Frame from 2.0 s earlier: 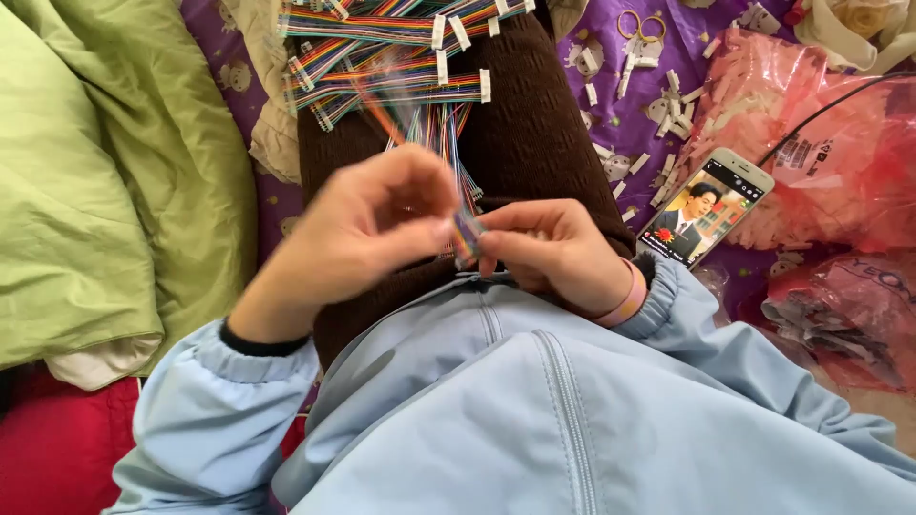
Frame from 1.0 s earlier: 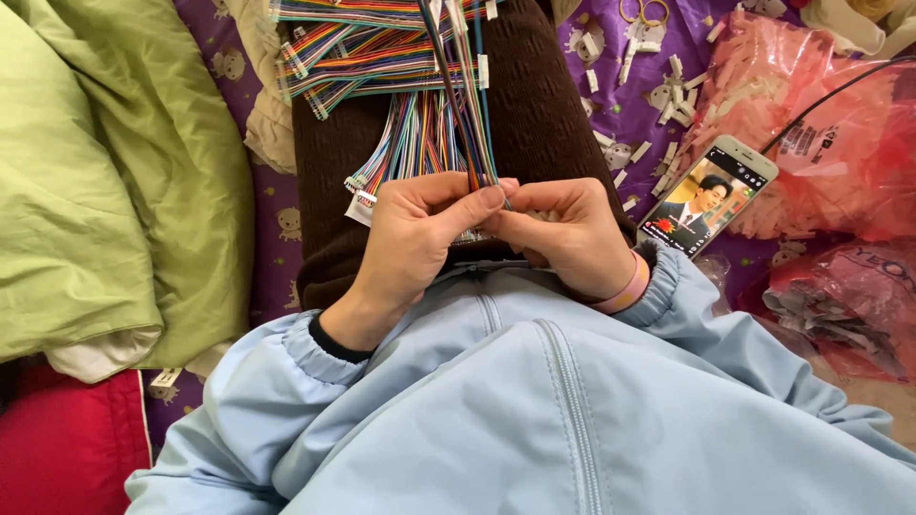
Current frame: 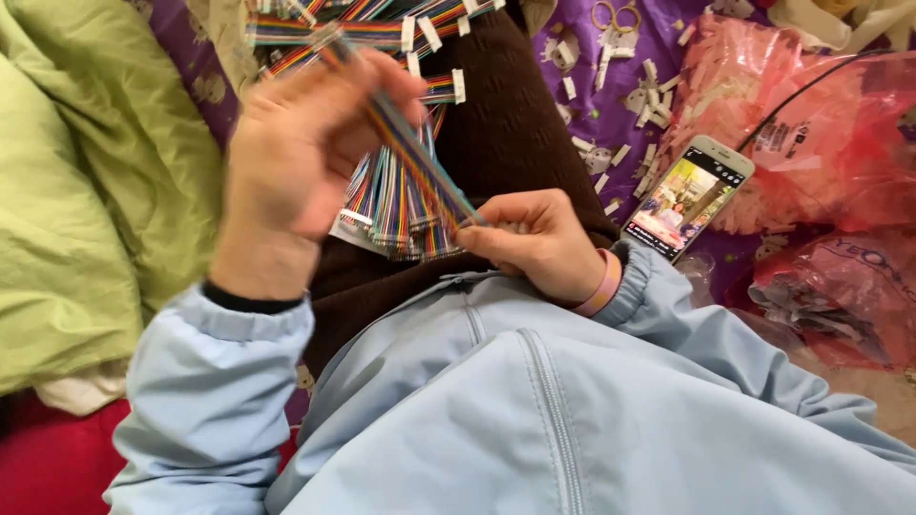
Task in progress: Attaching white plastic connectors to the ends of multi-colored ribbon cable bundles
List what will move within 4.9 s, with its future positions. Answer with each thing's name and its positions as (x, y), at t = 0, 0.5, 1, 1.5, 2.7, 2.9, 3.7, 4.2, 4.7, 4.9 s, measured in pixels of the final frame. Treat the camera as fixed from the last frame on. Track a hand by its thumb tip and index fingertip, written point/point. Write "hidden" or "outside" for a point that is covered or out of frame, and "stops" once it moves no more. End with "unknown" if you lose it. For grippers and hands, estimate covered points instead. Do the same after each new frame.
rainbow ribbon cable bundle: (401, 139) (432, 255) (432, 265) (430, 266) (430, 266) (430, 266) (430, 259) (429, 256) (421, 235) (420, 263)
handful of white plastic connectors: hidden (540, 226) (541, 232) (539, 230) (520, 233) (537, 232) (541, 238) (538, 235) (539, 215) (520, 209)
left hand: (359, 67)/(386, 73) (481, 202)/(479, 224) (487, 219)/(497, 220) (486, 225)/(492, 228) (489, 223)/(496, 224) (490, 225)/(500, 227) (485, 210)/(491, 213) (483, 207)/(489, 210) (465, 183)/(476, 189) (478, 224)/(483, 227)
right hand: (470, 240)/(467, 247) (524, 160)/(526, 217) (510, 171)/(485, 189) (514, 175)/(494, 204) (501, 183)/(477, 199) (505, 174)/(478, 198) (505, 164)/(484, 177) (506, 166)/(480, 177) (535, 128)/(485, 141) (532, 174)/(481, 146)

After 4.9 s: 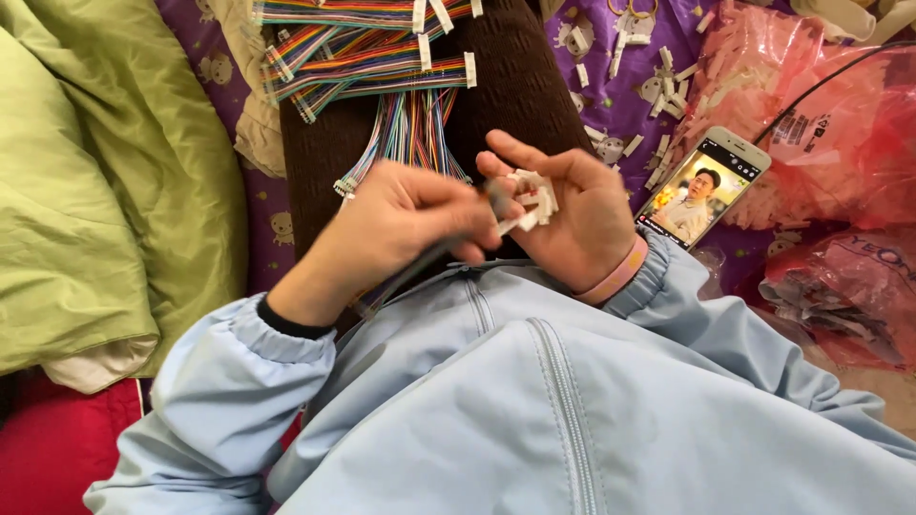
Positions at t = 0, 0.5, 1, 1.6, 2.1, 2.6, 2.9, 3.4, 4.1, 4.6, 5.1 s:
rainbow ribbon cable bundle: (429, 253) (427, 249) (421, 253) (419, 256) (413, 258) (412, 258) (410, 255) (407, 258) stops
handful of white plastic connectors: (532, 199) (531, 201) (536, 221) (547, 209) (563, 229) (564, 231) (561, 220) (550, 205) stops
small white plastic connector: hidden hidden (495, 178) (488, 208) (501, 212) (503, 212) (500, 209) (493, 210) (492, 219) stops
left hand: (490, 213)/(495, 216) (477, 209)/(489, 212) (474, 213)/(483, 217) (482, 233)/(488, 236) (474, 240)/(480, 249) (471, 239)/(480, 249) (470, 235)/(475, 246) (464, 238)/(468, 251) (461, 240)/(470, 253) (462, 239)/(474, 253) (455, 219)/(464, 223)
right hand: (546, 162)/(493, 134) (521, 173)/(493, 146) (511, 167)/(490, 153) (495, 222)/(478, 196) (515, 215)/(496, 198) (514, 217)/(496, 196) (512, 215)/(494, 195) (505, 217)/(493, 197) (502, 225)/(499, 207) (488, 229)/(486, 217) (493, 221)/(492, 206)

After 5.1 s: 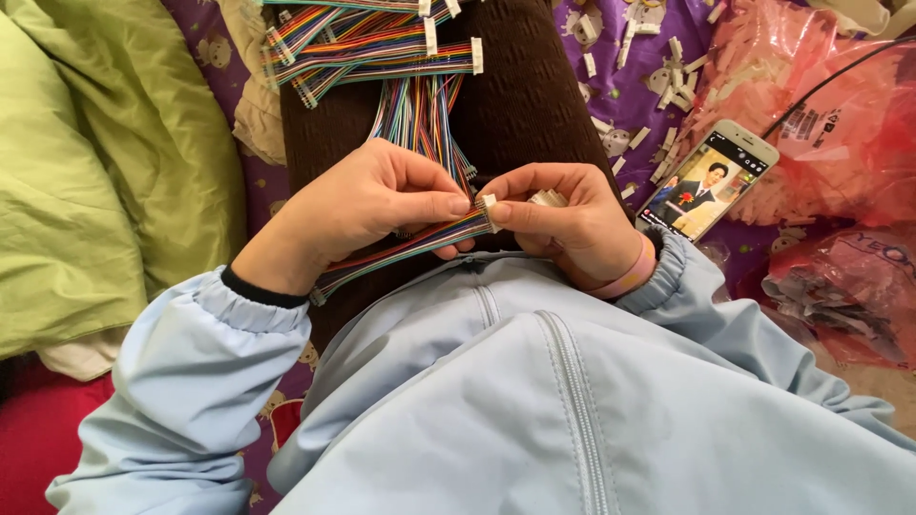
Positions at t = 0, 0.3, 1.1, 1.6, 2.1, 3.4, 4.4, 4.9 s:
rainbow ribbon cable bundle: (401, 250) (402, 251) (401, 247) (398, 244) (394, 212) outside stops
rainbow ribbon cable bundle: hidden hidden hidden hidden hidden hidden (402, 153) (403, 105)
handful of white plastic connectors: (547, 200) (547, 200) (547, 201) (540, 197) (543, 195) (556, 210) (535, 220) (531, 227)
small white plastic connector: (490, 212) (489, 212) (493, 208) (489, 205) (495, 198) outside stops
left hand: (456, 210)/(465, 214) (455, 207)/(463, 218) (453, 214)/(462, 238) (465, 211)/(471, 241) (464, 200)/(458, 215) (398, 141)/(373, 119) (425, 224)/(393, 206) (377, 172)/(358, 204)
right hand: (495, 213)/(493, 198) (495, 215)/(490, 201) (494, 212)/(493, 197) (491, 208)/(491, 198) (494, 199)/(493, 189) (542, 146)/(519, 169) (501, 181)/(484, 192) (500, 187)/(472, 202)

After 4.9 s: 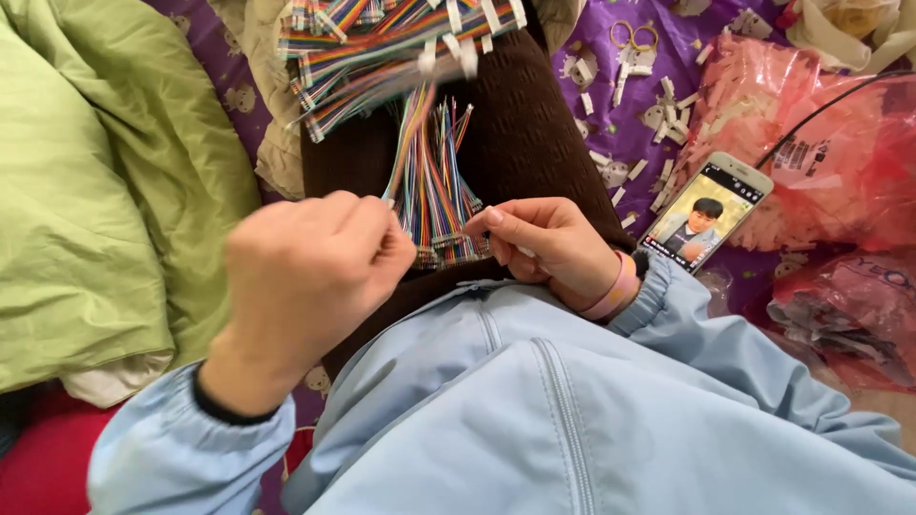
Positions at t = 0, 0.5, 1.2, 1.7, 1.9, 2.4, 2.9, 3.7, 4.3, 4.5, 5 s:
rainbow ribbon cable bundle: (405, 150) (505, 194) (502, 124) (434, 150) (460, 164) (430, 219) (454, 265) (454, 267) (457, 266) (453, 265) (461, 261)
handful of white plastic connectors: (527, 253) (540, 288) hidden hidden hidden hidden (557, 239) stops
left hand: (382, 209)/(365, 239) (457, 232)/(464, 238) (507, 205)/(508, 181) (451, 159)/(474, 166) (477, 188)/(498, 184) (450, 154)/(470, 177) (510, 231)/(521, 227) (517, 234)/(527, 233) (518, 233)/(528, 232) (515, 227)/(524, 236) (513, 216)/(519, 223)
right hand: (496, 218)/(471, 232) (505, 267)/(512, 299) (500, 238)/(498, 266) (493, 258)/(482, 269) (493, 255)/(477, 253) (517, 219)/(484, 210) (535, 186)/(505, 199) (532, 190)/(513, 204) (534, 189)/(516, 206) (532, 194)/(515, 203) (532, 170)/(510, 191)

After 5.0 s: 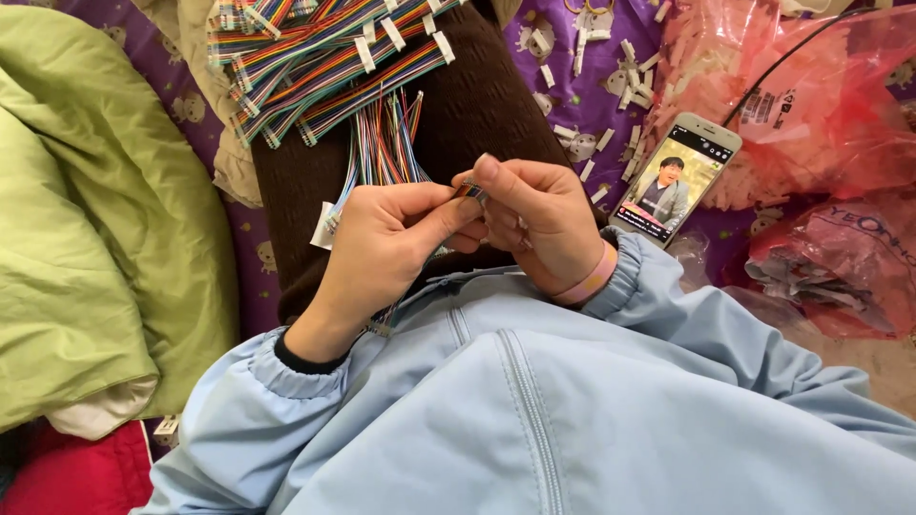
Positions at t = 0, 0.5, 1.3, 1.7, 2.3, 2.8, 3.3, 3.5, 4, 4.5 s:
rainbow ribbon cable bundle: (422, 259) (408, 261) (374, 254) (402, 273) (396, 270) (390, 278) (385, 284) stops
handful of white plastic connectors: (522, 229) (518, 232) (499, 221) (499, 242) (504, 253) (510, 235) (535, 246) (532, 247) (522, 226) (511, 216)
small white plastic connector: hidden hidden (474, 184) (469, 214) (458, 210) (452, 221) (470, 231) (467, 232) (461, 230) (455, 233)
left hand: (471, 208)/(479, 214) (462, 204)/(467, 210) (422, 216)/(436, 216) (456, 238)/(464, 246) (443, 231)/(453, 237) (446, 251)/(452, 255) (440, 262)/(446, 275) (439, 257)/(445, 270) stops
right hand: (487, 157)/(468, 181) (480, 158)/(463, 182) (482, 186)/(455, 170) (462, 220)/(445, 200) (455, 230)/(439, 212) (462, 223)/(444, 200) (481, 235)/(464, 219) (483, 238)/(466, 223) (478, 239)/(463, 219) (470, 243)/(463, 226)

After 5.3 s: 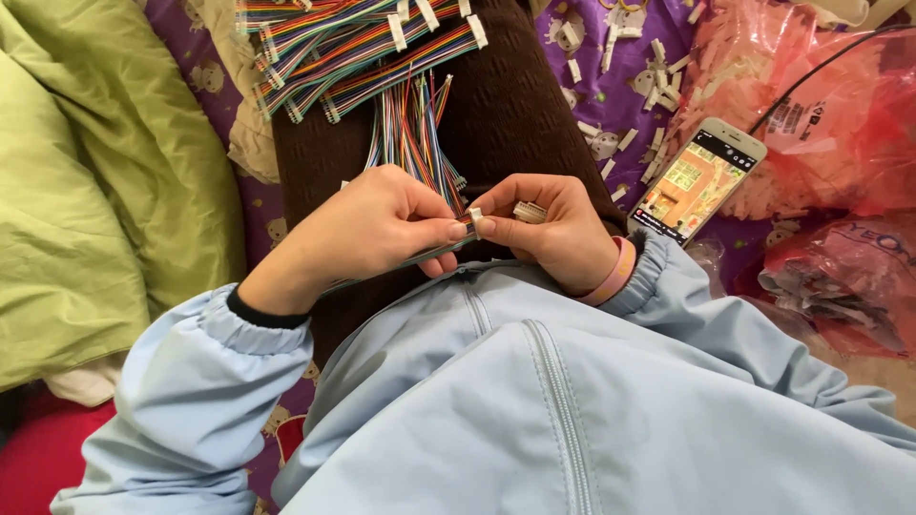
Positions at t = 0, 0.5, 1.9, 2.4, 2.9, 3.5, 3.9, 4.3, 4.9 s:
rainbow ribbon cable bundle: (394, 262) (388, 236) (384, 221) (386, 219) (327, 30) stops
rainbow ribbon cable bundle: hidden hidden hidden hidden (396, 188) (367, 95) (502, 149) (491, 121) (429, 137)
small white plastic connector: (475, 222) (479, 217) (481, 201) (483, 203) outside stops
left hand: (444, 232)/(459, 256) (456, 231)/(460, 250) (452, 207)/(446, 226) (446, 207)/(461, 228) (419, 161)/(415, 127) (322, 74)/(305, 61) (486, 220)/(466, 211) (496, 202)/(520, 184) (401, 67)/(432, 66)
right hand: (479, 227)/(479, 216) (485, 219)/(485, 209) (486, 200)/(485, 193) (485, 202)/(484, 195) (509, 170)/(494, 185) (510, 179)/(476, 222) (516, 226)/(506, 242) (492, 236)/(496, 254) (477, 252)/(457, 251)

